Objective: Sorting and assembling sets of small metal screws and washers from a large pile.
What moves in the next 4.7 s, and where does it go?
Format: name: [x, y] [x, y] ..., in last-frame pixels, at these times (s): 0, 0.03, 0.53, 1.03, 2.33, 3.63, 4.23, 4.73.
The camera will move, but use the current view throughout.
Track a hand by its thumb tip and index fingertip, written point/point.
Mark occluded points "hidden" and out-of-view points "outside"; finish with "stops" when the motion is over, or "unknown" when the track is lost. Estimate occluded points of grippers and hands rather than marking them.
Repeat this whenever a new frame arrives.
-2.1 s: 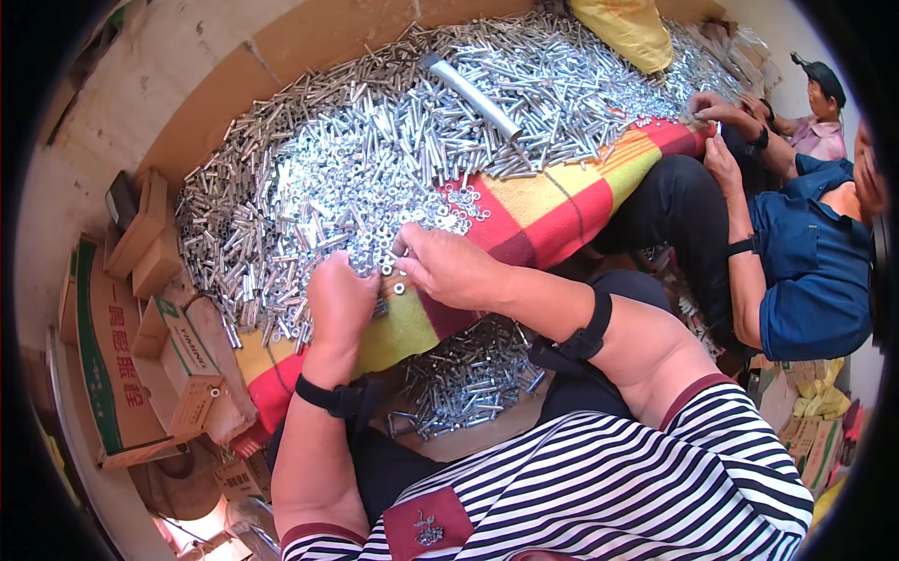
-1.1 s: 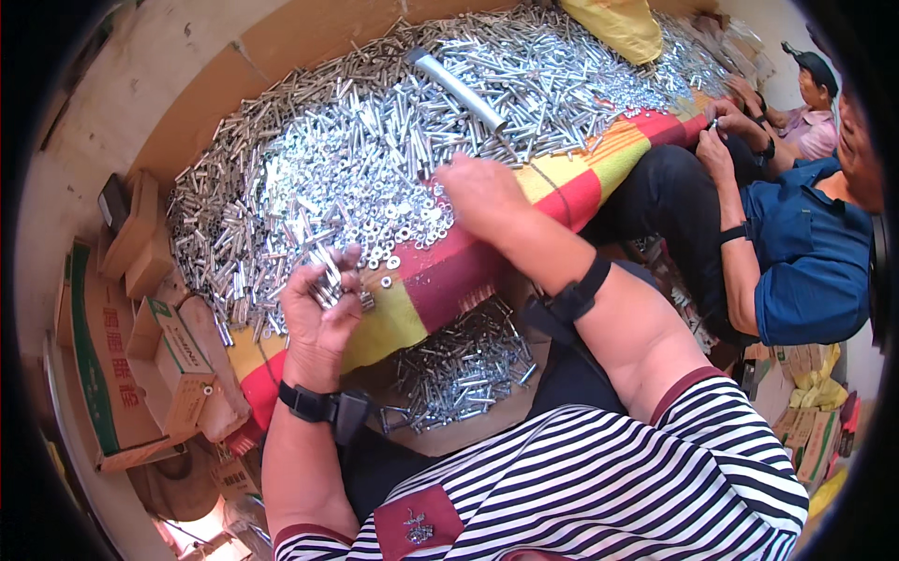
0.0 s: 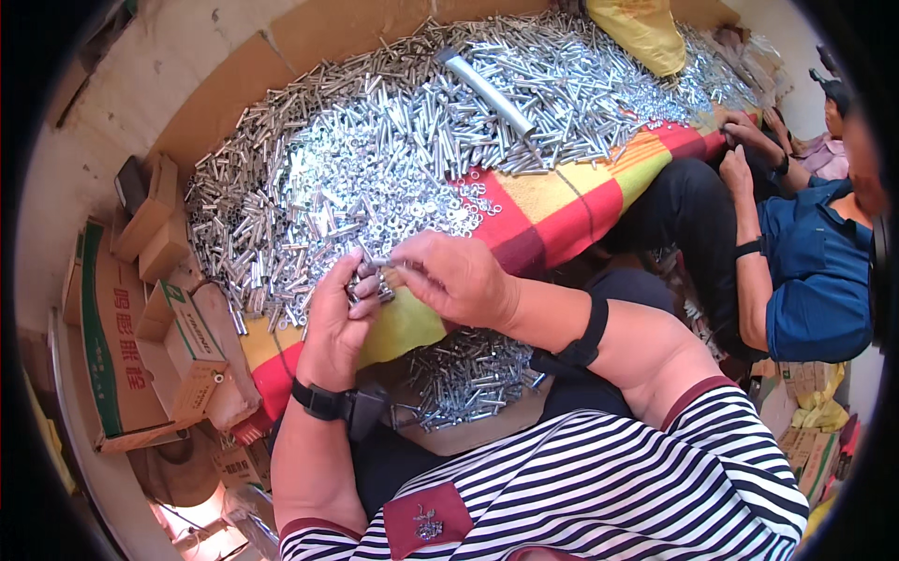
bunch of silver metal bolts: [367, 280] [368, 279] [360, 282] [366, 290] [369, 284] [359, 264] [342, 248] hidden
left hand: [357, 251]/[357, 264] [357, 251]/[359, 263] [348, 253]/[362, 258] [371, 297]/[357, 285] [368, 258]/[375, 254] [385, 255]/[382, 256] [350, 244]/[371, 246] [411, 315]/[406, 284]
right hand: [406, 271]/[401, 256] [405, 273]/[400, 258] [439, 219]/[435, 198] [501, 160]/[499, 161] [441, 220]/[437, 205] [412, 217]/[420, 236] [370, 309]/[363, 278] [376, 336]/[365, 298]

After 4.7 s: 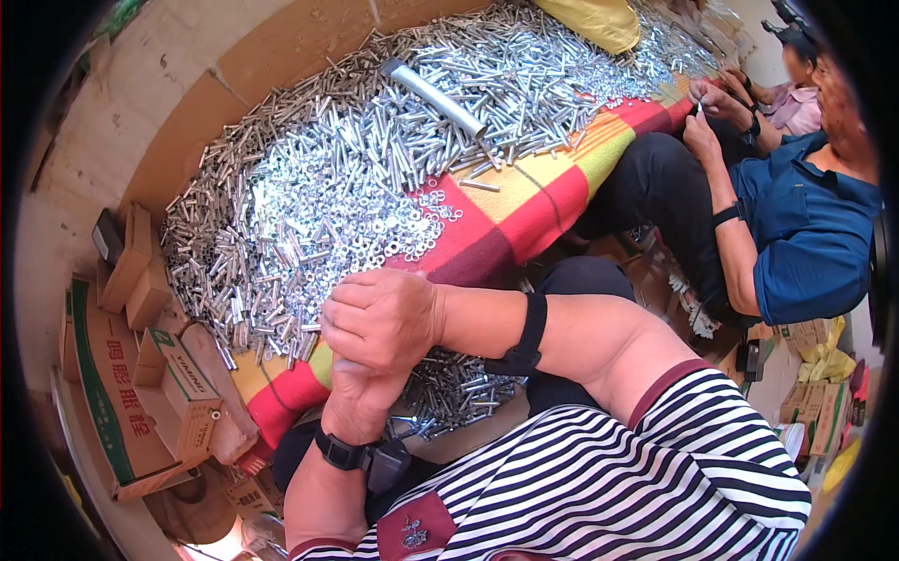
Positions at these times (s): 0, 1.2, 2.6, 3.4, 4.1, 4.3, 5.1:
bunch of silver metal bolts: hidden [298, 282] [338, 304] [328, 300] [331, 296] [335, 290] [320, 306]
left hand: [386, 332]/[378, 303] [318, 279]/[317, 279] [366, 302]/[355, 292] [359, 300]/[345, 289] [359, 298]/[352, 287] [366, 296]/[356, 289] [354, 313]/[347, 308]
right hand: [352, 359]/[335, 324] [426, 220]/[430, 211] [369, 280]/[372, 280] [372, 263]/[379, 261] [363, 273]/[367, 275] [355, 250]/[361, 256] [384, 277]/[388, 264]

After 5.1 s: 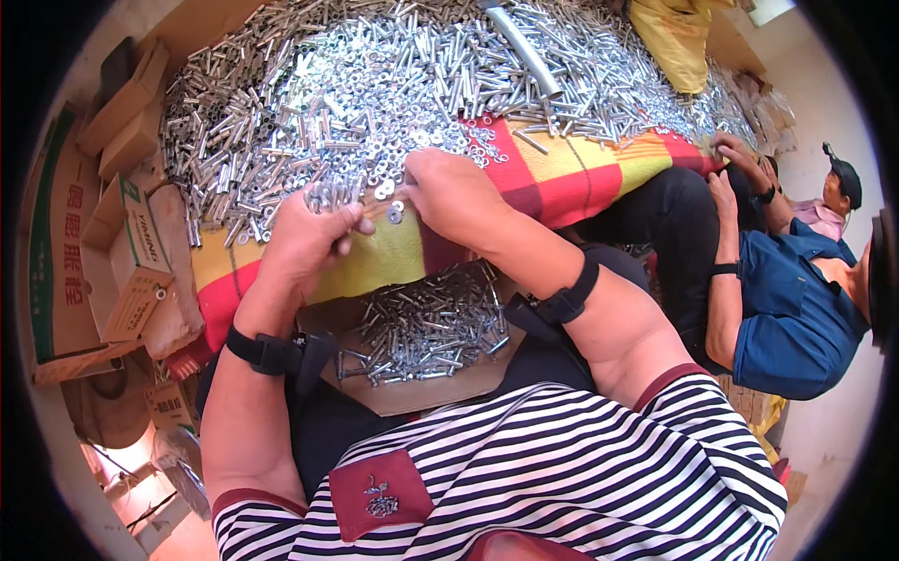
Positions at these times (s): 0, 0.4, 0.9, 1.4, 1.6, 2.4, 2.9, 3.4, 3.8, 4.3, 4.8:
bunch of silver metal bolts: [332, 196] [333, 191] [328, 196] [325, 189] [321, 190] hidden hidden hidden hidden [332, 225] [331, 216]
left hand: [367, 216]/[359, 209] [358, 198]/[347, 191] [357, 207]/[351, 203] [353, 194]/[356, 199] [350, 195]/[351, 199] unknown
right hand: [408, 191]/[417, 180] [403, 220]/[403, 208] [430, 184]/[438, 175] [405, 206]/[420, 199] [406, 217]/[411, 209] [392, 186]/[396, 187] [376, 173]/[386, 170] [361, 187]/[368, 188] [356, 206]/[362, 213] [383, 210]/[386, 211] [387, 201]/[386, 201]

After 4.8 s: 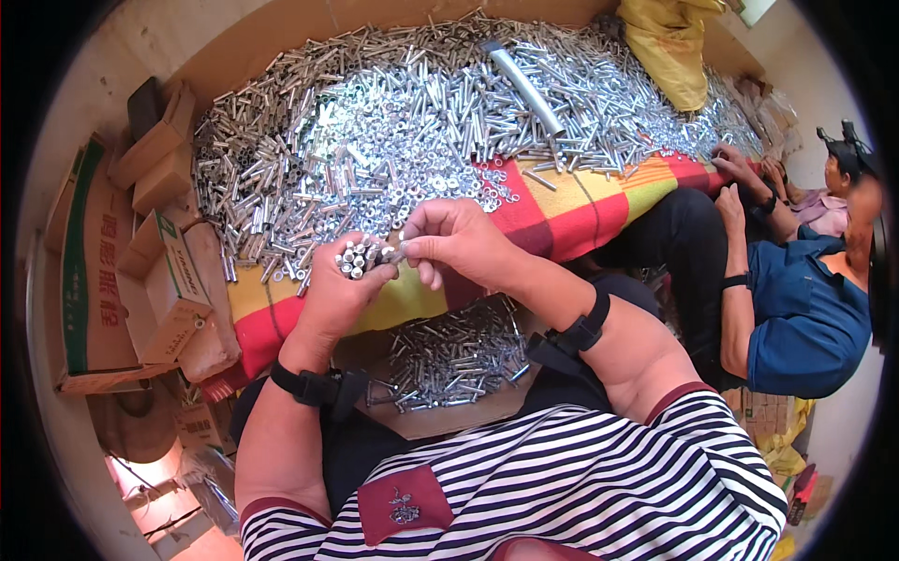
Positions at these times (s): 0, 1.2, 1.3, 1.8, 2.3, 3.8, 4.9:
bunch of silver metal bolts: [360, 258] [378, 241] [373, 239] [379, 238] [367, 229] [369, 230] [380, 246]
left hand: [393, 270]/[384, 256] [407, 251]/[395, 240] [403, 248]/[392, 238] [411, 246]/[406, 239] [398, 240]/[391, 232] [400, 247]/[393, 234] [389, 245]/[394, 253]
right hand: [410, 245]/[409, 244] [431, 245]/[434, 232] [437, 237]/[436, 222] [435, 221]/[427, 218] [420, 215]/[416, 212] [419, 225]/[418, 223] [424, 233]/[414, 221]

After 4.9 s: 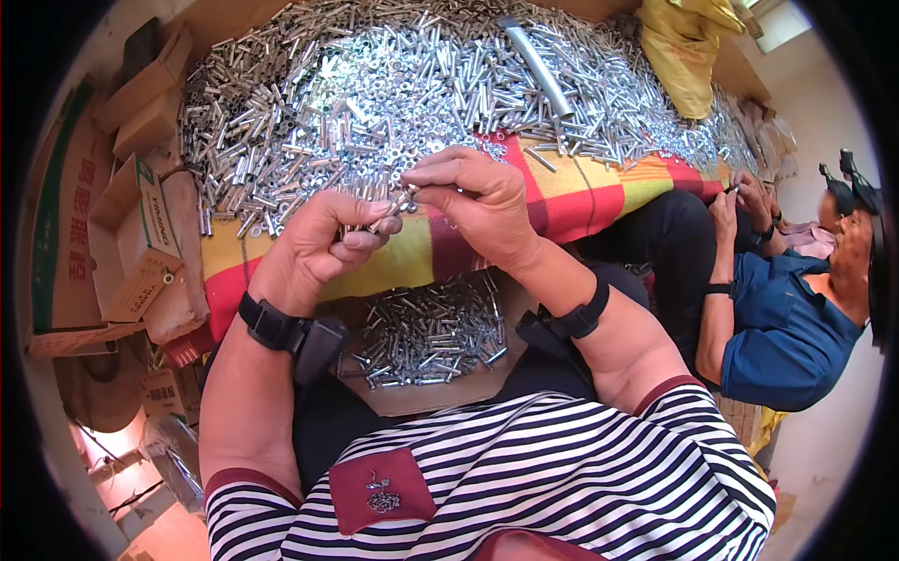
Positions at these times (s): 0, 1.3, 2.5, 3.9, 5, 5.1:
bunch of silver metal bolts: [371, 205] [360, 198] [365, 201] [375, 202] [372, 232] [379, 239]
left hand: [381, 204]/[385, 215] [390, 210]/[380, 200] [396, 214]/[392, 201] [406, 215]/[400, 211] [388, 210]/[398, 216] [392, 217]/[400, 225]
right hand: [421, 194]/[413, 180] [462, 190]/[465, 192] [415, 188]/[414, 195] [423, 197]/[420, 195] [493, 161]/[496, 160] [492, 165]/[496, 162]

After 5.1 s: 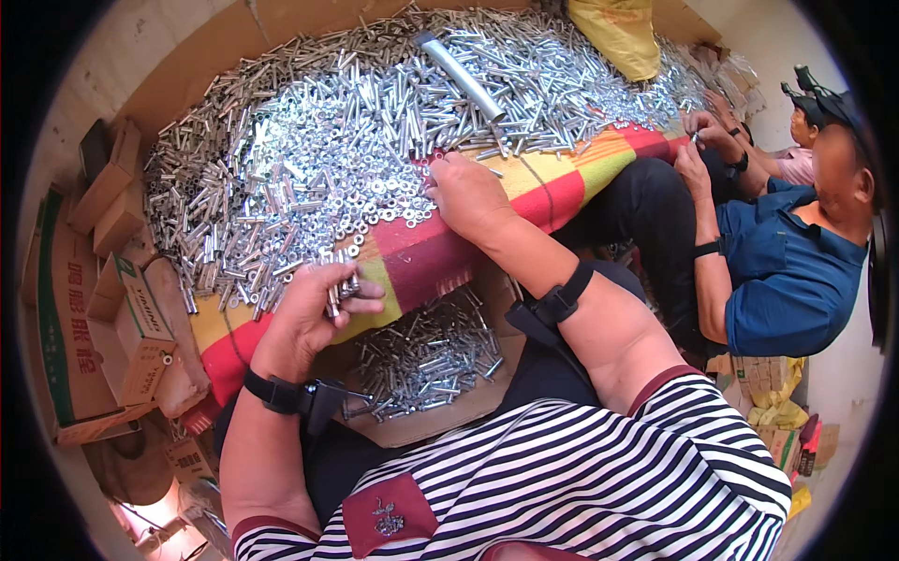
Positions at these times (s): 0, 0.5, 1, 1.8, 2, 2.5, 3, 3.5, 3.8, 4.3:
bunch of silver metal bolts: [341, 288] [323, 257] [334, 262] [318, 253] [313, 259] [322, 255] [360, 266] [343, 280] [325, 258] [319, 261]
left hand: [348, 264]/[358, 269] [349, 259]/[342, 256] [361, 267]/[354, 257] [335, 261]/[331, 245] [343, 263]/[334, 252] [351, 258]/[347, 248] [382, 272]/[372, 265] [370, 293]/[366, 293] [351, 258]/[349, 261] [347, 262]/[339, 259]
right hand: [437, 187]/[440, 183] [409, 182]/[415, 175] [372, 240]/[371, 243] [373, 237]/[377, 233] [383, 230]/[389, 225] [366, 233]/[360, 231] [375, 182]/[350, 187] [417, 192]/[423, 188] [423, 204]/[431, 196] [380, 183]/[387, 180]

